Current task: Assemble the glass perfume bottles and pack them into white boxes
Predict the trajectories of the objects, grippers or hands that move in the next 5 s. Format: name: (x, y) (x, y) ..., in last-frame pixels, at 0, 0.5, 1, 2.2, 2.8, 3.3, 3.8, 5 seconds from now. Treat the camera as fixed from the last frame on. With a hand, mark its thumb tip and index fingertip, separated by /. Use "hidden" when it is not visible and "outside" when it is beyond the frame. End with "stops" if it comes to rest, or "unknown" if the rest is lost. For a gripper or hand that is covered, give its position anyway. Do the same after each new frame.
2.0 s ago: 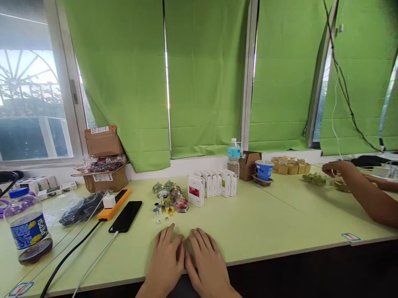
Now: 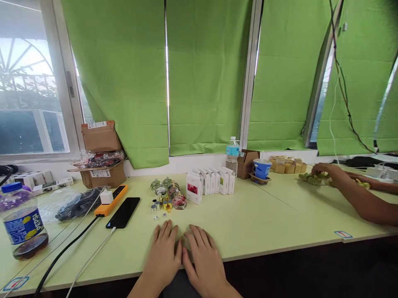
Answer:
left hand: (179, 241)/(180, 229) (178, 241)/(178, 227) (176, 239)/(175, 219) (178, 240)/(179, 232) (174, 237)/(175, 214) (177, 239)/(178, 230) (180, 236)/(176, 216) (179, 241)/(181, 238)

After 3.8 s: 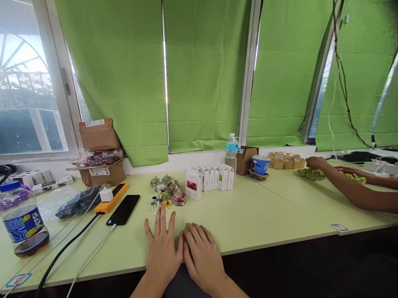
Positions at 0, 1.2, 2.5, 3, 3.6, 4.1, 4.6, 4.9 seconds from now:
left hand: (180, 232)/(176, 212) (179, 236)/(181, 233) (179, 237)/(183, 230) (179, 235)/(180, 224) stops
right hand: (185, 246)/(181, 235) (186, 246)/(183, 231) (186, 246)/(182, 234) (186, 246)/(182, 236) (187, 246)/(182, 236) (187, 246)/(183, 232) (190, 244)/(184, 221) (190, 245)/(184, 222)

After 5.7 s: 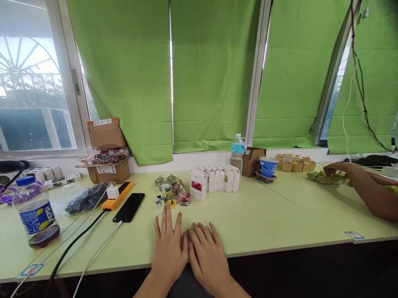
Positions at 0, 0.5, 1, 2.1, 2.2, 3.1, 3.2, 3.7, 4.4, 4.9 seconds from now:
pink glass perfume bottle: (184, 199) (184, 199) (184, 199) (183, 197) (184, 198) (185, 200) (186, 201) (186, 203) (186, 205) (181, 212)
left hand: (185, 234)/(182, 214) (185, 236)/(185, 226) (180, 234)/(181, 214) (186, 233)/(185, 221) (187, 232)/(185, 219) (173, 221)/(172, 214) (172, 221)/(172, 214) (171, 216)/(171, 209) (172, 207)/(176, 204) (175, 202)/(177, 200)
right hand: (191, 247)/(186, 233) (193, 246)/(187, 229) (193, 246)/(187, 229) (184, 200)/(187, 191) (183, 200)/(187, 191) (186, 202)/(189, 199) (187, 204)/(190, 201) (185, 206)/(187, 203) (184, 209)/(186, 208) (178, 216)/(177, 208)

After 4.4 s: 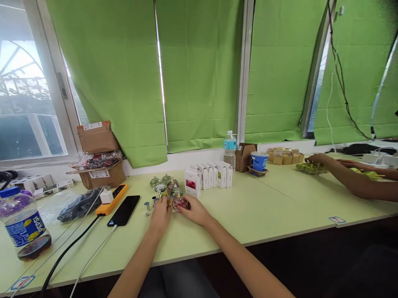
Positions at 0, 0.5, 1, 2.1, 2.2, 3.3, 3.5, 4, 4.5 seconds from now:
pink glass perfume bottle: (180, 204) (175, 211) (171, 216) (171, 216) (171, 216) (172, 215) (173, 213) stops
right hand: (179, 208)/(181, 207) (173, 215)/(172, 207) (171, 217)/(169, 210) (172, 216)/(169, 211) (172, 215)/(169, 211) (172, 215)/(168, 209) (172, 215)/(168, 205) (172, 217)/(170, 211) (172, 217)/(169, 209)

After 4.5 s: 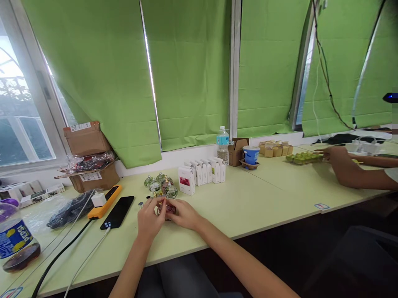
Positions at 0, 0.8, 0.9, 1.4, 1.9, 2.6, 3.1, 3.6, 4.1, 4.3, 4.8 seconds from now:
pink glass perfume bottle: (169, 210) (170, 211) (170, 211) (170, 211) (170, 210) (170, 207) (177, 202) stops
gold spray nozzle: (165, 201) (165, 201) (166, 201) (166, 201) (165, 200) (165, 199) (172, 194) stops
left hand: (164, 203)/(166, 199) (164, 204)/(166, 198) (164, 205)/(166, 198) (164, 204)/(167, 199) (164, 205)/(167, 198) (153, 201)/(156, 195) (163, 196)/(166, 193) (165, 199)/(168, 196) (167, 195)/(169, 192) (169, 196)/(170, 194) (169, 198)/(171, 193)
right hand: (166, 215)/(162, 207) (165, 215)/(162, 207) (165, 215)/(162, 207) (165, 215)/(165, 211) (166, 215)/(165, 211) (168, 212)/(169, 209) (173, 206)/(177, 204) stops

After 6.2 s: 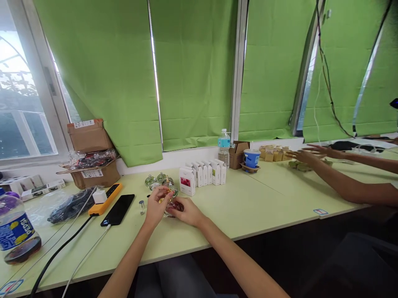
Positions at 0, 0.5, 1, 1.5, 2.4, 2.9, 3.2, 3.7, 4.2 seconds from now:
pink glass perfume bottle: (174, 207) (174, 207) (175, 206) (173, 205) (172, 203) (168, 202) (167, 199) stops
gold bottle cap: (162, 199) (162, 200) (167, 199) (172, 195) (173, 194) (170, 193) (167, 190) (161, 194) (157, 193)
white box with red flower print: (187, 181) (187, 181) (187, 181) (187, 181) (187, 184) (182, 196) (185, 193) (190, 195) (186, 198)
left hand: (172, 194)/(169, 190) (170, 194)/(169, 199) (174, 198)/(171, 196) (177, 202)/(172, 206) (177, 205)/(174, 205) (173, 205)/(170, 206) (172, 201)/(168, 202) (176, 194)/(173, 195) (172, 193)/(168, 190)
right hand: (169, 211)/(174, 212) (169, 212)/(173, 211) (170, 211)/(173, 210) (176, 204)/(177, 193) (188, 184)/(189, 179) (185, 197)/(182, 197) (187, 194)/(184, 194) (181, 198)/(178, 199) (176, 202)/(176, 202)

